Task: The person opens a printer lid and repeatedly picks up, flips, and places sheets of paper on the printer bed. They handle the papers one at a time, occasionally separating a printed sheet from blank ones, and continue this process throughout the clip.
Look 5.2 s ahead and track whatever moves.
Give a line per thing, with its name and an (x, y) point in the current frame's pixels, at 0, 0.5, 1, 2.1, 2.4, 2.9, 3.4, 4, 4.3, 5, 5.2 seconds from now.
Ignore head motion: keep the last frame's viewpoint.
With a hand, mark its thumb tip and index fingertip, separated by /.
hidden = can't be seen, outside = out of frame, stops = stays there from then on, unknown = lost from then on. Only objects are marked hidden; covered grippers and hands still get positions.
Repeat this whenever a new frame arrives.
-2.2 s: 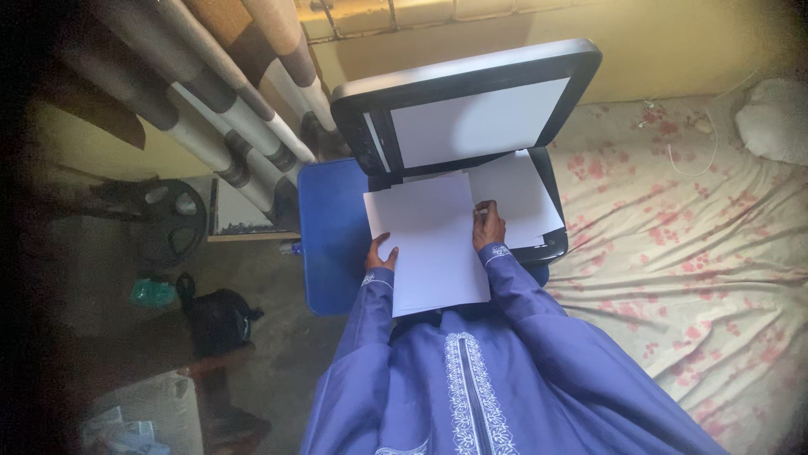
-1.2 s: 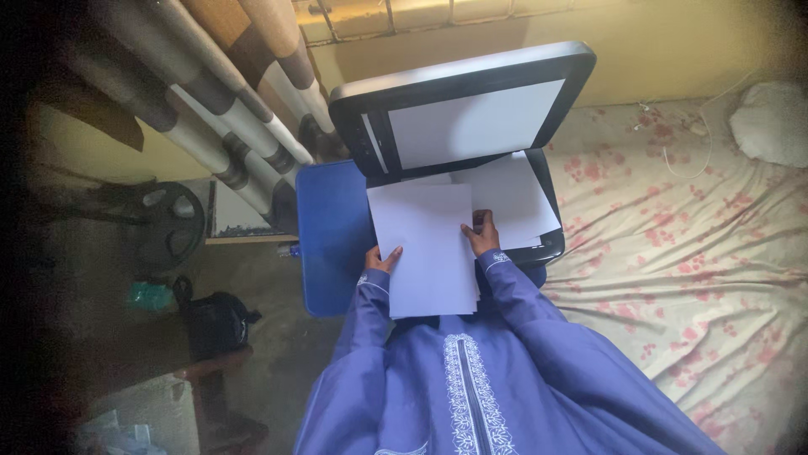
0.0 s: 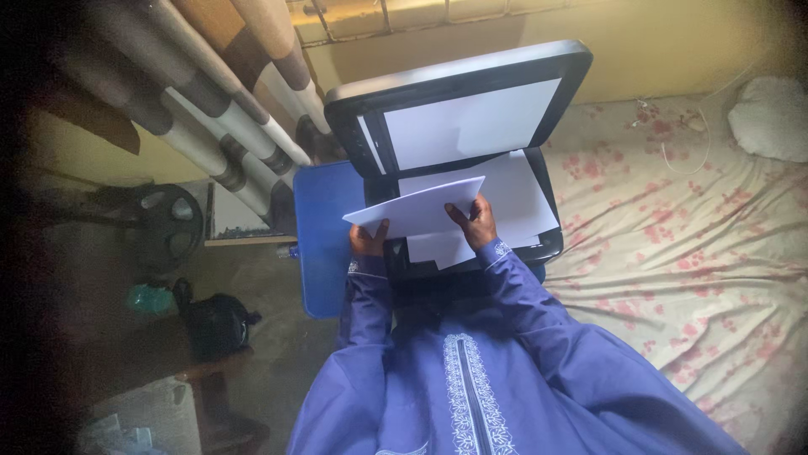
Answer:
stack of white paper: (417, 210) (417, 211) (420, 208) (417, 233) (409, 243) (411, 247) (409, 245) (409, 243) (409, 244) (388, 246) (407, 251)
white paper sheet: (490, 209) (490, 209) (490, 209) (490, 209) (488, 207) (487, 207) (480, 205) (480, 203) (492, 208) (460, 226) (439, 248)
left hand: (387, 223)/(378, 217) (393, 226)/(382, 219) (395, 225)/(386, 218) (391, 240)/(384, 231) (387, 248)/(379, 239) (389, 249)/(381, 238) (388, 247)/(379, 235) (386, 246)/(380, 234) (385, 247)/(380, 235) (390, 244)/(384, 236) (387, 238)/(385, 236)
right hand: (447, 207)/(452, 199) (450, 212)/(454, 202) (450, 213)/(454, 204) (463, 217)/(467, 210) (494, 226)/(519, 222) (508, 223)/(535, 224) (516, 212)/(554, 216) (511, 227)/(542, 215) (538, 212)/(554, 216) (507, 185)/(513, 173) (469, 199)/(475, 187)

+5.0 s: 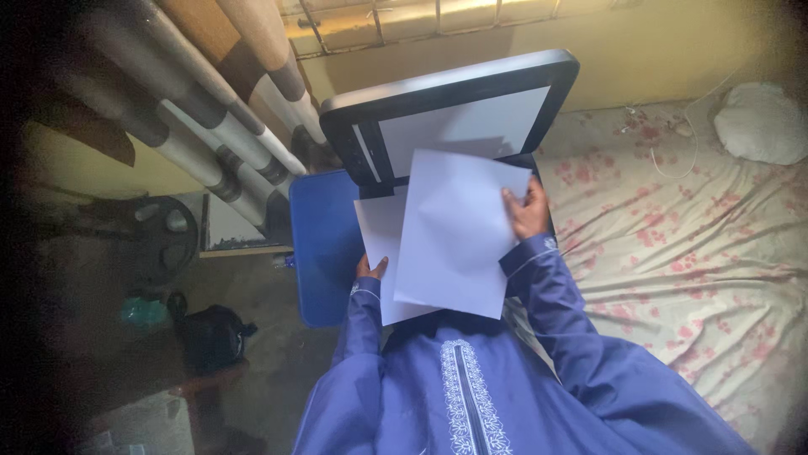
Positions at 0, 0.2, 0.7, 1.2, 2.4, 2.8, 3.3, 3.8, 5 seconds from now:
stack of white paper: (386, 253) (405, 257) (413, 256) (415, 256) (414, 202) (410, 214) (412, 213) (416, 213) (416, 232)
white paper sheet: (458, 234) (438, 255) (415, 252) hidden hidden hidden hidden hidden hidden
left hand: (388, 251)/(382, 243) (385, 245)/(383, 243) (391, 257)/(375, 244) (394, 258)/(377, 242) (377, 221)/(372, 212) (382, 227)/(375, 215) (389, 229)/(383, 221) (391, 236)/(386, 231) (392, 254)/(384, 249)
right hand: (504, 191)/(510, 179) (467, 205)/(473, 193) (448, 236)/(458, 214) (448, 240)/(452, 223) (454, 203)/(457, 185) (449, 213)/(450, 204) (450, 214)/(450, 203) (457, 208)/(460, 193) (453, 239)/(452, 229)

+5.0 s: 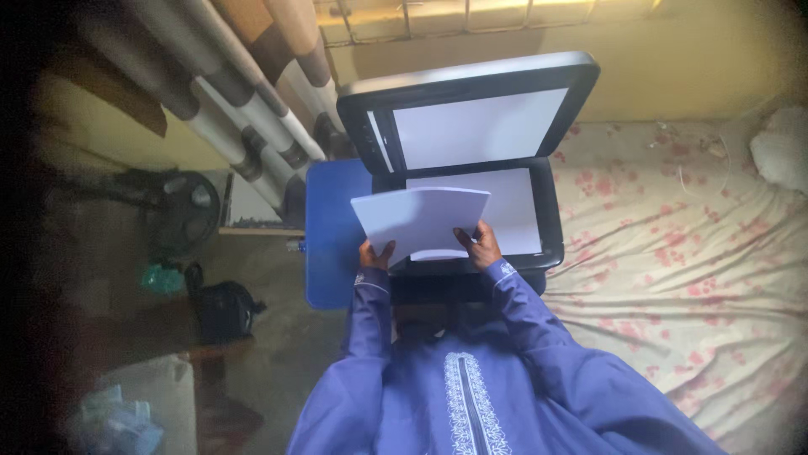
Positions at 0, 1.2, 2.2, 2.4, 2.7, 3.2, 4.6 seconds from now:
stack of white paper: (420, 221) (416, 215) (415, 228) (416, 228) (411, 241) stops
white paper sheet: (486, 214) (486, 214) (502, 201) (501, 200) (489, 201) (472, 213) (482, 214)
left hand: (395, 241)/(387, 235) (393, 247)/(391, 242) (391, 255)/(392, 253) (391, 252)/(391, 249) (396, 251)/(392, 242) (384, 247)/(367, 234) (383, 252)/(358, 231)
right hand: (456, 231)/(457, 221) (503, 221)/(517, 214) (518, 232)/(545, 220) (521, 225)/(538, 221) (525, 221)/(533, 227) (523, 225)/(539, 226) (537, 223)/(546, 232)

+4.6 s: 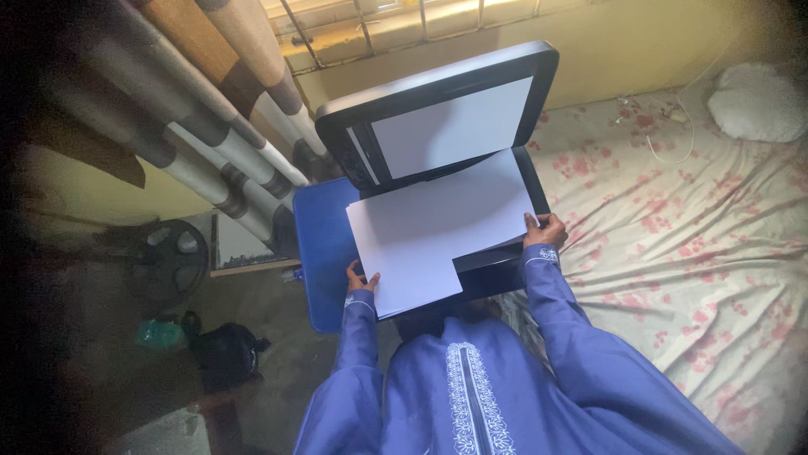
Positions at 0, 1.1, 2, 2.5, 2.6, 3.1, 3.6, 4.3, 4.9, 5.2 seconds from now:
white paper sheet: (470, 209) (467, 211) (456, 227) (408, 244) (406, 249) hidden hidden hidden hidden hidden
left hand: (381, 269)/(353, 252) (382, 268)/(356, 254) (405, 245)/(401, 234) (387, 266)/(379, 259) (387, 271)/(377, 264) (387, 278)/(369, 268) (379, 280)/(363, 271) (395, 280)/(382, 262) (396, 273)/(385, 257) (396, 271)/(386, 255)
right hand: (526, 216)/(536, 223) (518, 228)/(528, 215) (502, 168)/(509, 147) (445, 260)/(452, 240) (445, 262)/(450, 242) (451, 262)/(456, 244) (522, 236)/(547, 217) (529, 220)/(539, 223) (537, 215)/(544, 216) (504, 222)/(496, 235)

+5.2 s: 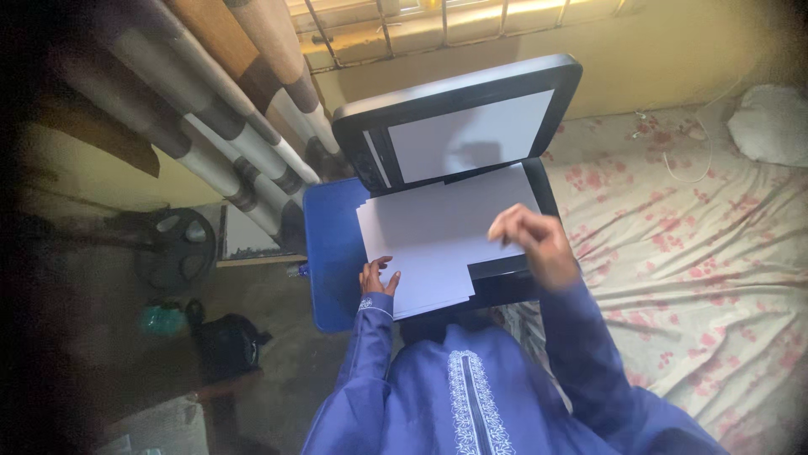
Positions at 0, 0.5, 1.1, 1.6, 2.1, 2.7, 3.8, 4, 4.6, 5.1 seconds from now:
white paper sheet: (477, 216) (477, 216) (477, 216) (477, 216) (473, 213) (494, 215) (414, 263) (411, 267) hidden hidden
left hand: (398, 275)/(389, 259) (398, 264)/(387, 249) (422, 249)/(424, 236) (418, 250)/(420, 243) (414, 256)/(415, 250) (409, 257)/(411, 254) (391, 265)/(380, 261) (389, 266)/(376, 262) stops
right hand: (510, 230)/(501, 243) (434, 325)/(451, 313) (506, 220)/(518, 232) (528, 239)/(547, 231) (530, 232)/(539, 233) (562, 212)/(568, 214) (515, 220)/(535, 206) (523, 242)/(546, 231) (520, 241)/(541, 230) (526, 230)/(538, 234)

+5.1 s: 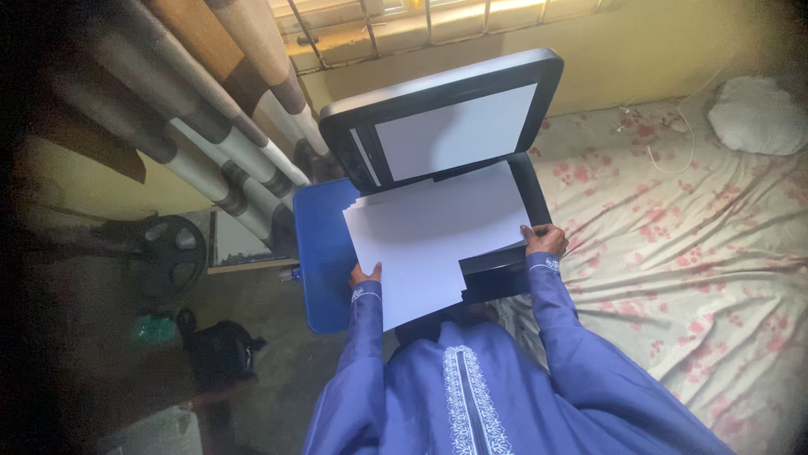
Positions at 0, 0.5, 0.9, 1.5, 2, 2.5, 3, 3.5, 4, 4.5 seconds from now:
white paper sheet: (467, 212) (472, 212) (517, 191) (423, 276) (409, 259) hidden hidden hidden hidden hidden
left hand: (380, 263)/(371, 259) (381, 261)/(366, 254) (379, 261)/(355, 255) (409, 269)/(403, 235) (377, 250)/(366, 257) (377, 254)/(365, 261) (377, 264)/(360, 259) (390, 260)/(376, 252) (385, 247)/(378, 251) (379, 245)/(375, 248)
right hand: (522, 229)/(533, 233) (532, 222)/(539, 217) (576, 185)/(583, 200) (413, 249)/(415, 244) (498, 203)/(505, 203) (512, 240)/(531, 230) (513, 239)/(534, 227) (531, 220)/(538, 224) stops

